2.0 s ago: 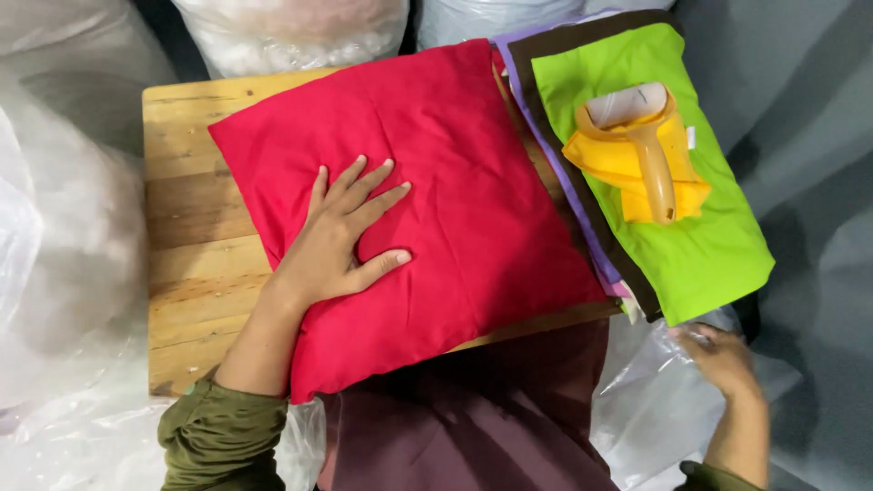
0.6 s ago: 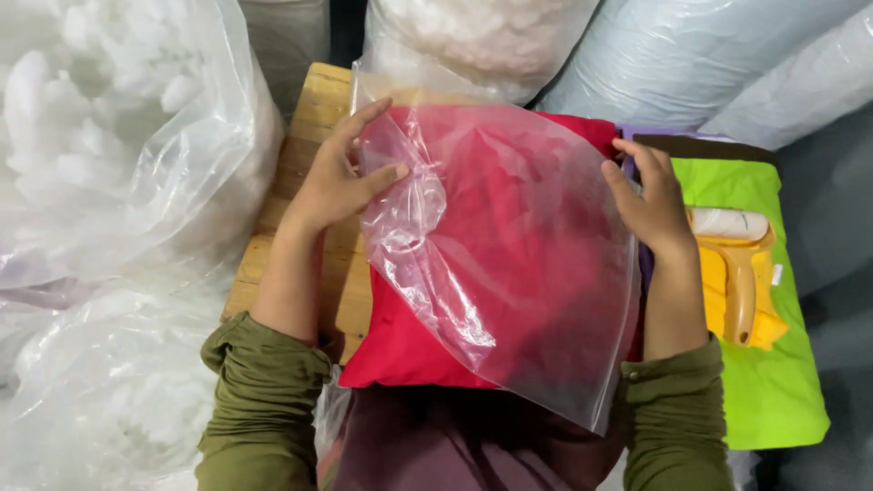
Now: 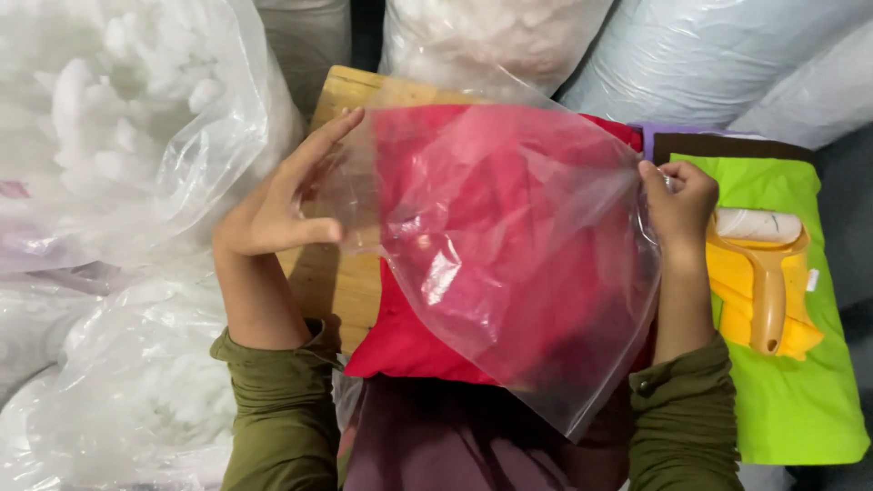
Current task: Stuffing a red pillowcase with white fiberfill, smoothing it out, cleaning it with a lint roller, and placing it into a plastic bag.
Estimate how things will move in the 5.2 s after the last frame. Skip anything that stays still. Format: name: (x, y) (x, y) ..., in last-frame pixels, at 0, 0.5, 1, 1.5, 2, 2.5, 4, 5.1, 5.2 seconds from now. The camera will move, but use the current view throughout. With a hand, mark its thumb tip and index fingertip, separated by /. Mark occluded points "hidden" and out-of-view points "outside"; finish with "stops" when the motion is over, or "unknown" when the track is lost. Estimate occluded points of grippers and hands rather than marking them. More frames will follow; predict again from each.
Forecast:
clear plastic zip bag: (505, 245) (464, 232) (465, 232) (451, 231) (450, 228) (451, 230) (443, 228) (443, 197) (439, 198)
left hand: (341, 239)/(366, 115) (304, 120)/(280, 79) (560, 318)/(545, 241) (548, 220)/(535, 185) (564, 257)/(542, 222) (546, 230)/(556, 206) (529, 238)/(522, 236) (387, 149)/(410, 66) (371, 145)/(407, 74)
right hand: (637, 166)/(647, 180) (625, 206)/(616, 197) (642, 187)/(599, 146) (576, 208)/(567, 196) (529, 251)/(541, 227) (528, 246)/(544, 218) (527, 250)/(528, 243) (575, 193)/(617, 156) (555, 207)/(613, 161)

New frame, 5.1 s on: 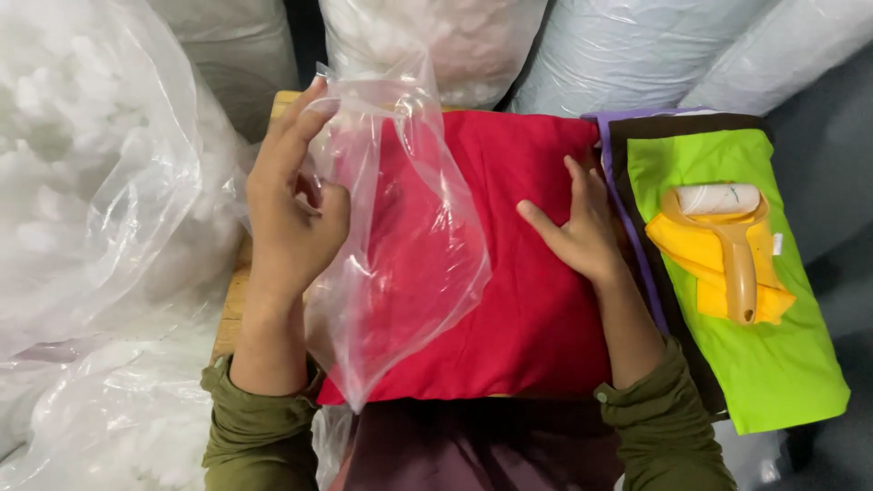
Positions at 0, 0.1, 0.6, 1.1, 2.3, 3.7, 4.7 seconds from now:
red pillow: (467, 256) (464, 257) (630, 220) (686, 252) (523, 287) (508, 298) (454, 290)
clear plastic zip bag: (389, 232) (384, 236) (371, 242) (376, 208) (444, 194) (446, 184) (395, 209)
left hand: (324, 191)/(330, 106) (304, 191)/(327, 116) (280, 175)/(346, 112) (444, 137)/(482, 85) (515, 294)/(553, 272) (412, 316)/(384, 241) (528, 332)/(552, 276)
right hand: (530, 199)/(568, 156) (514, 215)/(565, 161) (744, 217)/(780, 162) (815, 255)/(775, 201) (537, 240)/(535, 220) (437, 282)/(435, 206) (400, 278)/(384, 233)

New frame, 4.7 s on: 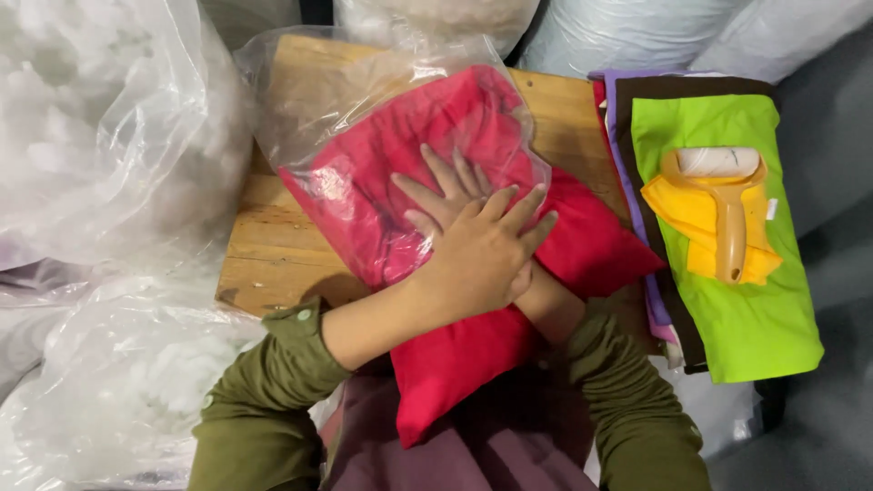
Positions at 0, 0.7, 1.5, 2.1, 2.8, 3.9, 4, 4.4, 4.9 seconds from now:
red pillow: (457, 239) (470, 233) (497, 263) (467, 190) (438, 188) (441, 184) (436, 183) (447, 155) (449, 156)
clear plastic zip bag: (402, 150) (437, 157) (485, 172) (442, 149) (432, 160) (437, 194) (434, 197) (444, 195) (444, 180)
left hand: (526, 279)/(553, 224) (554, 296)/(544, 301) (390, 283)/(409, 222) (397, 296)/(417, 250) (356, 317)/(330, 274) (496, 310)/(506, 236) (493, 294)/(511, 227) (504, 226)/(525, 187) (381, 227)/(430, 208)
right hand: (405, 225)/(390, 179) (438, 179)/(428, 129) (494, 246)/(526, 171) (404, 189)/(401, 139) (505, 278)/(490, 263) (552, 289)/(557, 281) (539, 294)/(565, 291) (533, 329)/(527, 335) (561, 312)/(541, 299)

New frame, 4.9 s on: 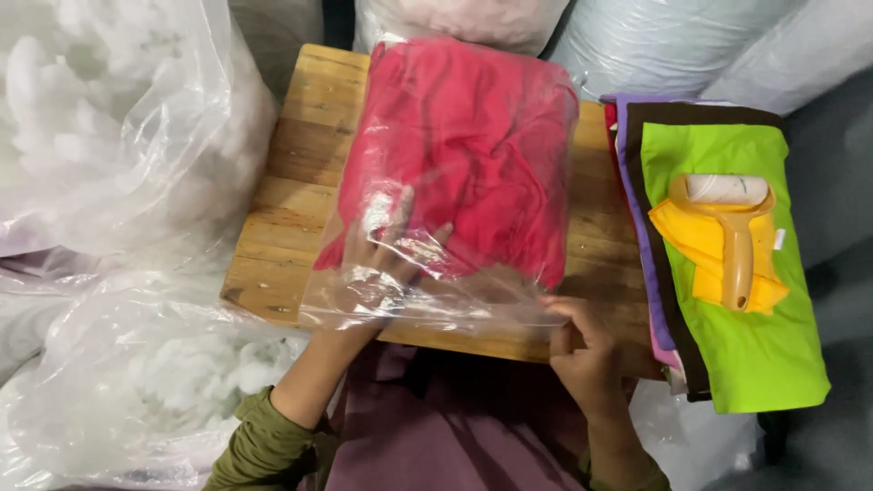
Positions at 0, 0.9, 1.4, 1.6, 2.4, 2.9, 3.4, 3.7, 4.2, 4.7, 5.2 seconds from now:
red pillow: (457, 164) (466, 159) (463, 175) (462, 168) (470, 162) (470, 166) (632, 90) (466, 146) (459, 173) (446, 180) (456, 187)
clear plastic zip bag: (450, 188) (468, 185) (463, 197) (463, 193) (470, 186) (473, 196) (633, 147) (465, 178) (456, 203) (446, 208) (455, 213)
left hand: (385, 232)/(435, 215) (448, 392)/(494, 340) (472, 126)/(464, 78) (473, 129)/(461, 85) (472, 168)/(468, 114) (438, 148)/(421, 109) (434, 112)/(442, 102) (326, 48)/(384, 52) (450, 152)/(433, 81) (434, 178)/(407, 109) (404, 125)/(371, 103)
right hand: (561, 326)/(542, 311) (607, 279)/(595, 249) (482, 125)/(483, 84) (479, 125)/(481, 90) (475, 154)/(480, 114) (562, 196)/(584, 162) (696, 145)/(872, 27) (391, 263)/(368, 195) (467, 146)/(473, 99) (446, 163)/(452, 120) (552, 126)/(563, 102)

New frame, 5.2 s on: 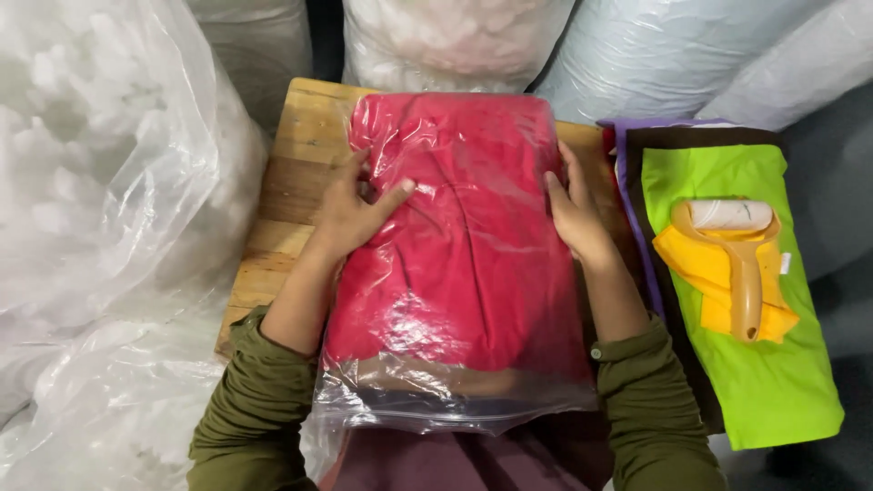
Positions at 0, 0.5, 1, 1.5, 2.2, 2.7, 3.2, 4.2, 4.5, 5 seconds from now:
yellow cloth: (724, 277) (724, 277) (724, 277) (724, 277) (724, 277) (717, 277) (829, 237) (455, 193) (448, 193) (459, 194)
left hand: (402, 173)/(367, 148) (447, 220)/(419, 134) (448, 277)/(435, 177) (460, 358)/(445, 256) (487, 406)/(475, 318) (451, 242)/(427, 162) (434, 190)/(415, 140) (379, 164)/(408, 136) (376, 181)/(402, 137) (427, 193)/(410, 149)
right hand: (553, 167)/(563, 139) (542, 183)/(557, 129) (482, 225)/(489, 173) (474, 346)/(477, 276) (500, 379)/(511, 314) (759, 284)/(786, 255) (817, 250)/(796, 259) (493, 225)/(489, 195) (479, 261)/(474, 210) (459, 221)/(475, 135)

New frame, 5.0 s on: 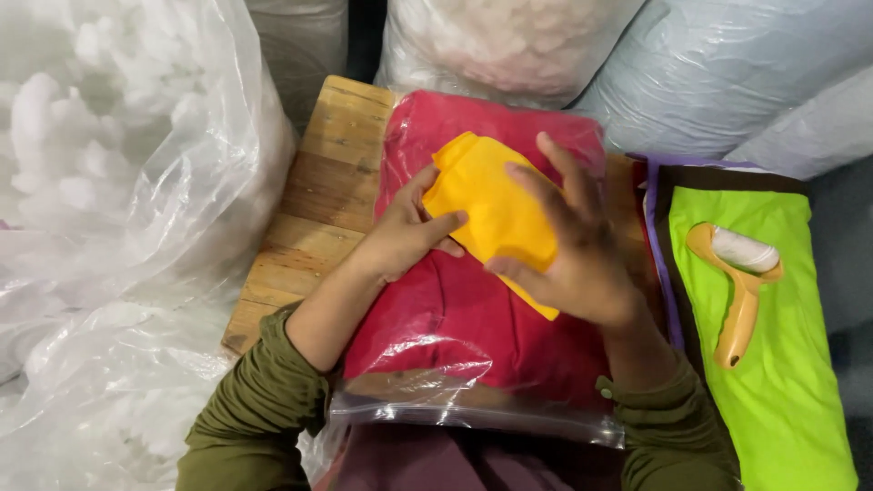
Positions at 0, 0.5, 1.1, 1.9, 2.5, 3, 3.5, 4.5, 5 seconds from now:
red pillow: (480, 248) (488, 246) (493, 248) (494, 248) (501, 249) (507, 256) (499, 256) (577, 133) (495, 292)
clear plastic zip bag: (480, 270) (486, 269) (492, 269) (491, 268) (496, 269) (504, 273) (498, 273) (587, 148) (493, 323)
yellow cloth: (494, 215) (491, 235) (549, 134) (618, 209) (482, 254) (631, 292) (535, 331) (522, 366) (613, 227)
left hand: (463, 211)/(448, 164) (447, 210)/(430, 154) (444, 175)/(442, 133) (453, 198)/(449, 160) (455, 286)/(453, 235) (465, 293)/(447, 241) (456, 329)/(441, 276) (538, 445)/(535, 376) (494, 423)/(536, 376)
right hand: (498, 245)/(526, 161) (458, 236)/(447, 193) (543, 118)/(543, 94) (610, 188)/(622, 180) (470, 245)/(470, 219) (626, 279)/(631, 262) (535, 332)/(525, 309) (557, 406)/(611, 336) (615, 263)/(642, 206)

